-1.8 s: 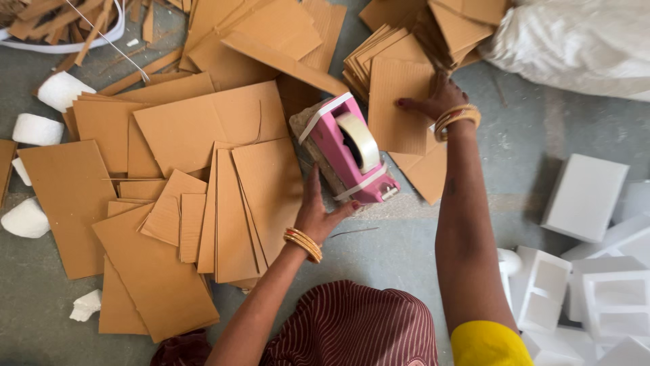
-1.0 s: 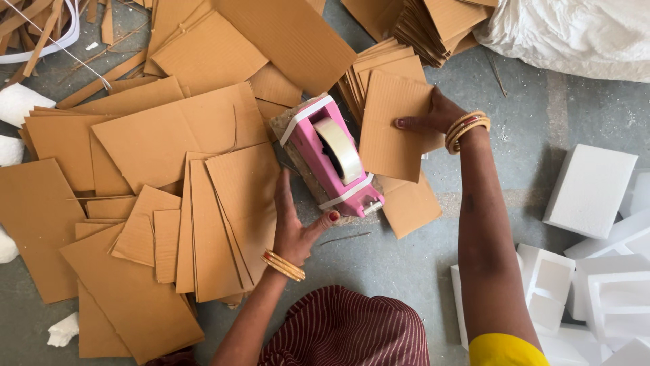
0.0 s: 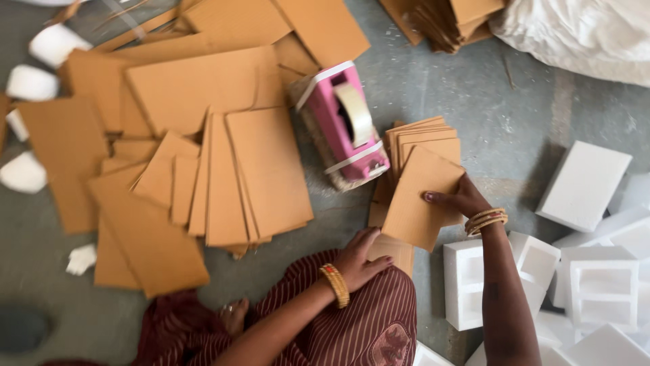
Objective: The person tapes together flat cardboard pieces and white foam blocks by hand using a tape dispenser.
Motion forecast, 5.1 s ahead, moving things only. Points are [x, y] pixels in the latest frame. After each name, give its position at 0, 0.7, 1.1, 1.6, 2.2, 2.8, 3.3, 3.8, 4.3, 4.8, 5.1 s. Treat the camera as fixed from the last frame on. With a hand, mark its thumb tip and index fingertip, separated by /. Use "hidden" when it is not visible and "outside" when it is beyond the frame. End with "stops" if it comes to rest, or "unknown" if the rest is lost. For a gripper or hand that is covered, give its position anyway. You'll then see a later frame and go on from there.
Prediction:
pink tape dispenser on stone base: [342, 124] [342, 124] [342, 124] [342, 124] [360, 117] [380, 123] [288, 161] [281, 170] stops
small cardboard piece: [421, 197] [426, 184] stops
small cardboard piece: [391, 249] [382, 230] stops
stack of long cardboard sheets: [256, 176] [256, 176] [256, 176] [256, 176] [214, 197] [199, 203] [199, 203] [199, 203] [193, 206] [133, 218] [48, 248]
stack of large cardboard sheets: [147, 232] [147, 232] [147, 232] [147, 232] [122, 248] [101, 238] [101, 238] [83, 244] [53, 271] stops
long cardboard sheet: hidden hidden hidden hidden hidden hidden hidden hidden hidden [198, 252] [162, 273]
left hand: [393, 259]/[380, 225] [231, 266]/[230, 245] [251, 278]/[240, 270] [312, 227]/[306, 204] [280, 222]/[273, 183] [348, 143]/[340, 119] [261, 200]/[260, 178] [146, 209]/[94, 200] [184, 241]/[173, 241] [141, 267]/[119, 242] [50, 308]/[12, 268]
right hand: [427, 197]/[443, 166] [279, 309]/[276, 271] [322, 292]/[326, 280] [404, 126]/[402, 110] [401, 122]/[387, 115] [394, 144]/[395, 119] [322, 167]/[321, 146] [291, 271]/[285, 260] [204, 219]/[237, 174] [169, 243]/[183, 205] [145, 262]/[137, 222]

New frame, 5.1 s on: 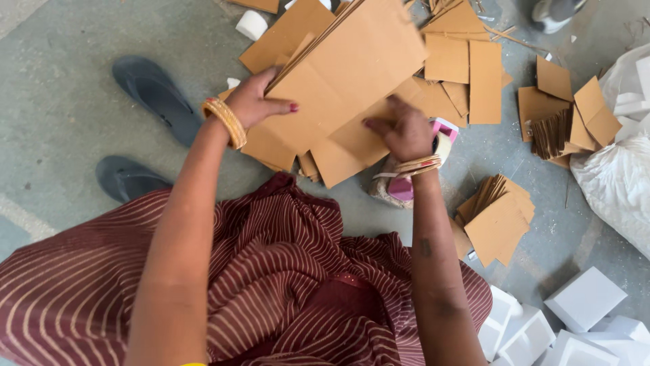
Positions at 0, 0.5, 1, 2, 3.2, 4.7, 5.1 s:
stack of long cardboard sheets: [343, 76] [279, 82] [286, 112] [304, 108] [323, 138] [315, 141] [311, 140]
stack of large cardboard sheets: [272, 137] [272, 137] [272, 137] [259, 70] hidden [246, 75] [246, 75]
long cardboard sheet: [361, 140] [350, 96] [346, 119] [325, 118] hidden hidden hidden
left hand: [297, 107]/[293, 72] [272, 113]/[263, 102] [270, 134]/[251, 120] [278, 93]/[264, 97] [310, 146]/[305, 106] [303, 172]/[287, 164] [253, 148]/[258, 155]
right hand: [364, 126]/[376, 103] [361, 129]/[366, 122] [351, 146]/[367, 141] [319, 139]/[323, 135] [324, 147]/[337, 113] [327, 147]/[340, 130] [319, 177]/[297, 149]

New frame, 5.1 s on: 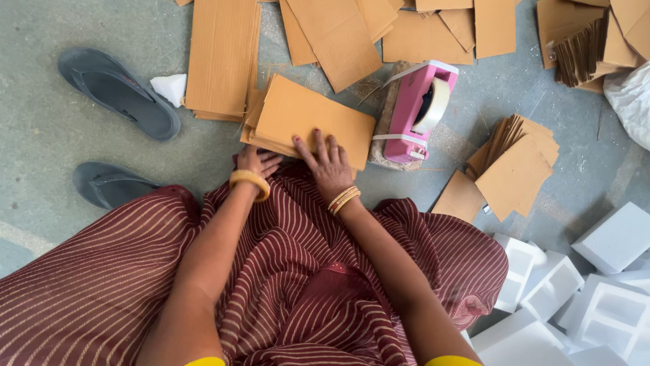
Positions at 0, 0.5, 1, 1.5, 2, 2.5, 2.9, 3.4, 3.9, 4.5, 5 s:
stack of long cardboard sheets: [313, 122] [313, 117] [311, 123] [303, 124] [303, 124] [303, 124] [298, 122] [309, 142] [317, 147] [315, 149] [310, 154]
long creased cardboard sheet: [315, 120] [315, 113] [315, 115] [315, 77] [321, 105] [304, 120] [297, 125] [308, 142] [316, 148] [314, 149] [309, 155]
left hand: [251, 140]/[259, 145] [328, 255]/[325, 249] [333, 244]/[333, 231] [321, 177]/[316, 170] [311, 144]/[314, 137] [314, 157]/[314, 163] [306, 159]/[311, 165] [327, 256]/[323, 245] [343, 180]/[352, 125] [347, 180]/[351, 129] [294, 143]/[260, 100]
right hand: [326, 164]/[297, 137] [343, 170]/[343, 131] [327, 167]/[325, 102] [354, 108]/[353, 79] [360, 114]/[347, 91] [342, 115]/[336, 94] [317, 128]/[324, 97] [371, 154]/[371, 144] [429, 156]/[430, 153] [431, 154]/[425, 146] [414, 162]/[423, 144]

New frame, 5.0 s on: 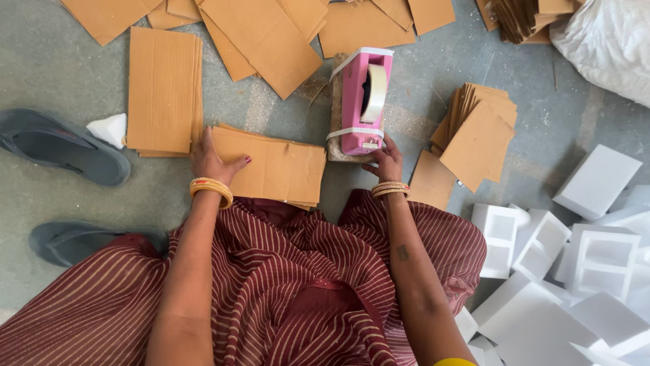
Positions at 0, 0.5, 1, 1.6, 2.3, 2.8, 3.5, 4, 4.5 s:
pink tape dispenser on stone base: [361, 104] [356, 84] [355, 77] [362, 75] stops
small cardboard piece: [476, 146] [476, 146] [476, 146] [476, 146] [476, 146] [476, 146] [493, 136] [401, 163] [408, 155]
stack of long cardboard sheets: [266, 167] [270, 166] [305, 186] [314, 163] [328, 164] stops
long creased cardboard sheet: [266, 168] [270, 167] [305, 189] [314, 161] [329, 167] stops
left hand: [249, 159]/[204, 125] [250, 165]/[211, 129] [286, 184]/[257, 139] [298, 165]/[252, 129] [337, 209]/[334, 199] [302, 178]/[295, 149] [288, 170]/[267, 142] [307, 160]/[296, 143] [428, 139]/[435, 104]
right hand: [376, 151]/[381, 132] [378, 134]/[382, 113] [380, 126]/[386, 115] [350, 156]/[370, 147] [367, 259]/[374, 259] [414, 193]/[435, 179] [479, 169]/[483, 167] [428, 159]/[446, 143] [540, 117]/[571, 90]

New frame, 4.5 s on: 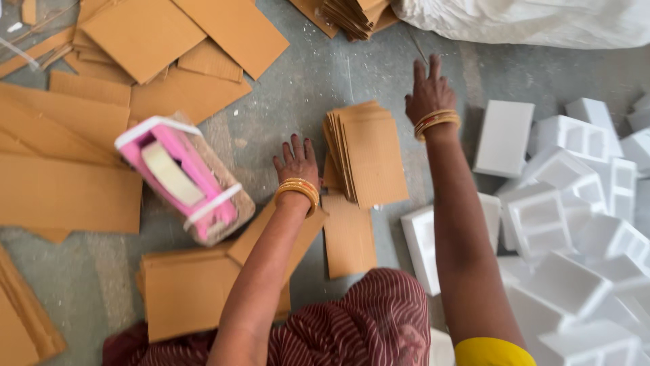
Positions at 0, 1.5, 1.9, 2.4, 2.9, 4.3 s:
long creased cardboard sheet: [210, 295] [210, 295] [210, 295] [210, 295] [210, 295] [228, 281]
white woven sack of foam pieces: [523, 20] hidden [514, 42] [597, 111] [587, 165] [484, 225]
left hand: [318, 180]/[305, 143] [319, 181]/[314, 157] [314, 178]/[313, 157] [327, 226]/[326, 194] [276, 290]/[277, 264] [221, 272]/[180, 257]

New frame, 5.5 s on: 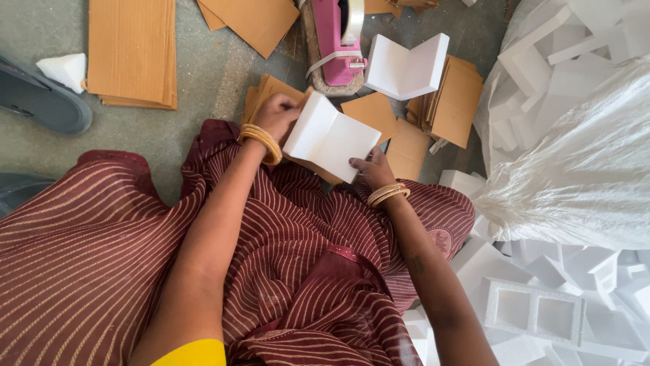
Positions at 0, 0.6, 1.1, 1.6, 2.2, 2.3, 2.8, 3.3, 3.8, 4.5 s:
small cardboard piece: [372, 116] [372, 116] [372, 116] [372, 116] [372, 116] [372, 116] [408, 87] [401, 88] [445, 61] [312, 119]
long creased cardboard sheet: [300, 117] [330, 116] [349, 98] [311, 80] [315, 77] [320, 82] [325, 81] [331, 77] hidden hidden
L-shaped white foam piece: [330, 137] [311, 123] [312, 102] [305, 97] [314, 117] [315, 121] [324, 117] [328, 111] [320, 112] [305, 116]
left hand: [302, 112]/[296, 107] [286, 112]/[280, 82] [284, 99]/[279, 68] [282, 111]/[265, 100] [308, 102]/[300, 82] [310, 100]/[306, 81] [314, 102]/[312, 85] [311, 98]/[314, 80] [314, 100]/[315, 83] [323, 99]/[314, 84]
right hand: [351, 159]/[359, 151] [358, 145]/[361, 119] [365, 117]/[357, 121] [333, 135]/[345, 110] [328, 139]/[325, 140] [320, 143]/[319, 146] [403, 107]/[418, 103] [397, 98]/[427, 75] [464, 86]/[467, 74] [326, 106]/[325, 101]

